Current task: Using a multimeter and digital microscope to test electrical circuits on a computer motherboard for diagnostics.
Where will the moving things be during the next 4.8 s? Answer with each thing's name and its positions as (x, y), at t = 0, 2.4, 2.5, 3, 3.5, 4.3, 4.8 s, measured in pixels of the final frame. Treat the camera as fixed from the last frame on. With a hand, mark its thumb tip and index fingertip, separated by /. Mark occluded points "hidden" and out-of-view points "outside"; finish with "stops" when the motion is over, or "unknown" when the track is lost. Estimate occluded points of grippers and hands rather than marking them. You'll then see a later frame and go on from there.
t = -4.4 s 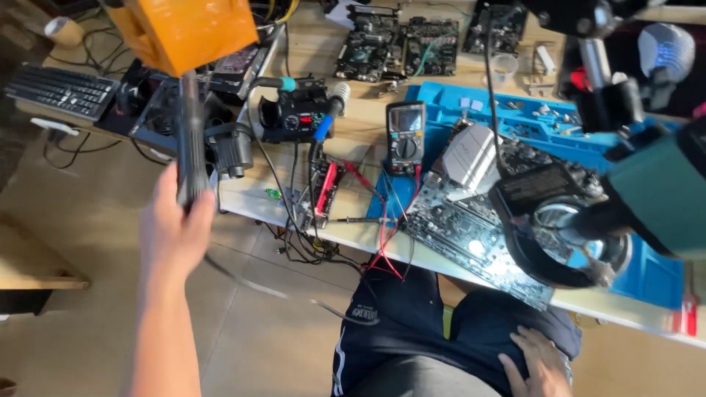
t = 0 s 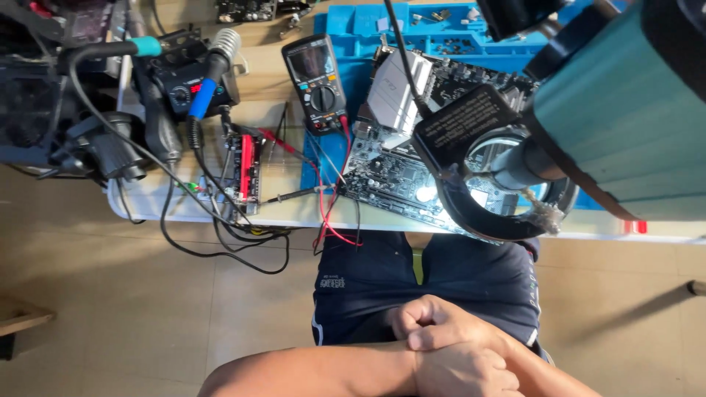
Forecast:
silver tweezers: (323, 153) hidden hidden hidden outside hidden hidden
right hand: (411, 346)/(427, 339) (338, 164)/(329, 161) (347, 195)/(351, 187) outside outside (416, 287)/(423, 290) (277, 125)/(278, 128)

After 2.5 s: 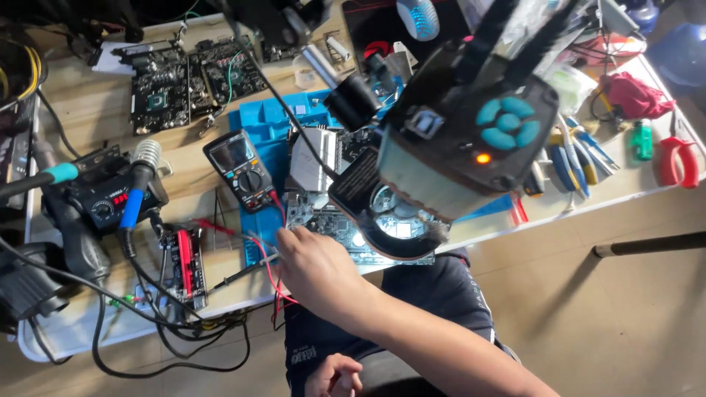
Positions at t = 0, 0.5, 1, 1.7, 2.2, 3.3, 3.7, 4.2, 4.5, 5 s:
black tweezers: (218, 215) (218, 215) (218, 215) hidden hidden hidden outside (549, 23) hidden hidden
left hand: (347, 373)/(360, 369) (363, 348)/(369, 348) (357, 344)/(363, 342) (364, 339)/(366, 345) (352, 341)/(360, 342) (357, 341)/(363, 340) (347, 338)/(354, 337) (348, 335)/(354, 335) (356, 345)/(360, 343) (232, 280)/(244, 263)
right hand: (289, 262)/(290, 254) (592, 109)/(566, 123) (577, 17)/(582, 8) (371, 326)/(378, 327) (208, 216)/(210, 218) (599, 113)/(638, 104) outside (569, 3)/(565, 3) (538, 35)/(539, 13) (428, 324)/(425, 319)

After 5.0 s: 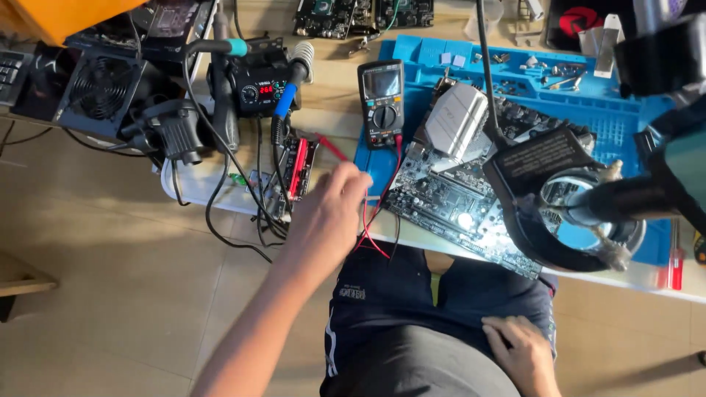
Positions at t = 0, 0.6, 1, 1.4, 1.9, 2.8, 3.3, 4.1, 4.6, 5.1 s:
black multimeter probe: (371, 198) (361, 195) (359, 194) (361, 210) (365, 234) (338, 159) (389, 294) (451, 307) (430, 308) (384, 282)
red multimeter probe: (332, 149) (332, 149) (332, 149) (332, 149) (332, 149) (318, 154) (410, 277) (470, 300) (520, 324) (518, 329)
left hand: (344, 201)/(361, 191) (335, 191)/(342, 197) (337, 198)/(338, 202) (330, 202)/(337, 204) (359, 239)/(381, 243) (345, 168)/(341, 192) (407, 296)/(402, 319) (454, 322)/(467, 327) (426, 319)/(429, 259) (399, 289)/(401, 257)
right hand: (488, 328)/(486, 322) (439, 320)/(434, 314) (381, 215)/(376, 209) (407, 221)/(401, 207) (506, 291)/(491, 281) (531, 270)/(510, 273) (465, 326)/(454, 330) (464, 338)/(472, 324) (521, 330)/(521, 307) (503, 348)/(506, 326)

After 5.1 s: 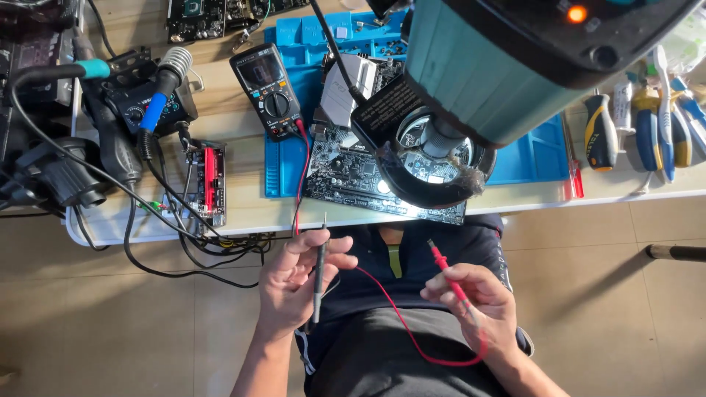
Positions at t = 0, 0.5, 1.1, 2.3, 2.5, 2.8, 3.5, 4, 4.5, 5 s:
black multimeter probe: (320, 268) (277, 149) (294, 123) (295, 128) (296, 127) (296, 126) (295, 126) (294, 125) (294, 127) (293, 137)
red multimeter probe: (450, 276) (477, 223) (479, 183) hidden hidden hidden hidden hidden hidden (447, 184)
left hand: (331, 270)/(326, 239) (294, 143)/(294, 136) (313, 117)/(309, 111) (312, 117)/(311, 114) (311, 118)/(310, 114) (311, 118)/(310, 114) (310, 117)/(309, 114) (309, 116)/(308, 112) (308, 118)/(308, 112) (309, 130)/(309, 120)
right hand: (448, 297)/(449, 276) (462, 219)/(463, 211) (454, 178)/(459, 177) (484, 197)/(482, 201) (486, 200)/(485, 206) (493, 206)/(490, 213) (504, 222)/(499, 233) (482, 208)/(477, 223) (470, 184)/(463, 202) (449, 197)/(440, 187)

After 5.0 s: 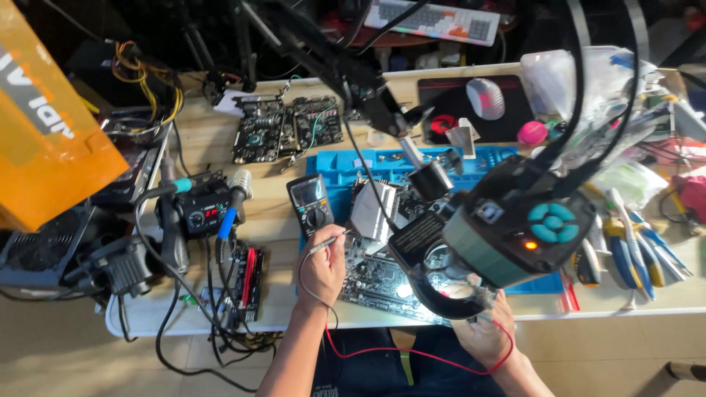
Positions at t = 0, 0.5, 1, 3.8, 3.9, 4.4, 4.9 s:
red multimeter probe: (455, 290) (456, 303) hidden (438, 303) (438, 303) (444, 299) (447, 302)
right hand: (457, 302)/(448, 292) (455, 298)/(456, 305) (450, 296)/(451, 293) unknown

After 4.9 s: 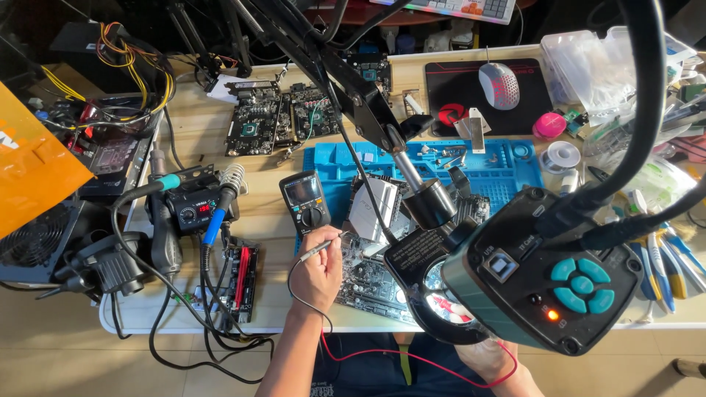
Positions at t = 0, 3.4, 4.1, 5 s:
red multimeter probe: (449, 305) hidden hidden (472, 315)
right hand: (487, 316)/(456, 302) (505, 293)/(513, 311) (516, 347)/(525, 359) (496, 355)/(482, 358)

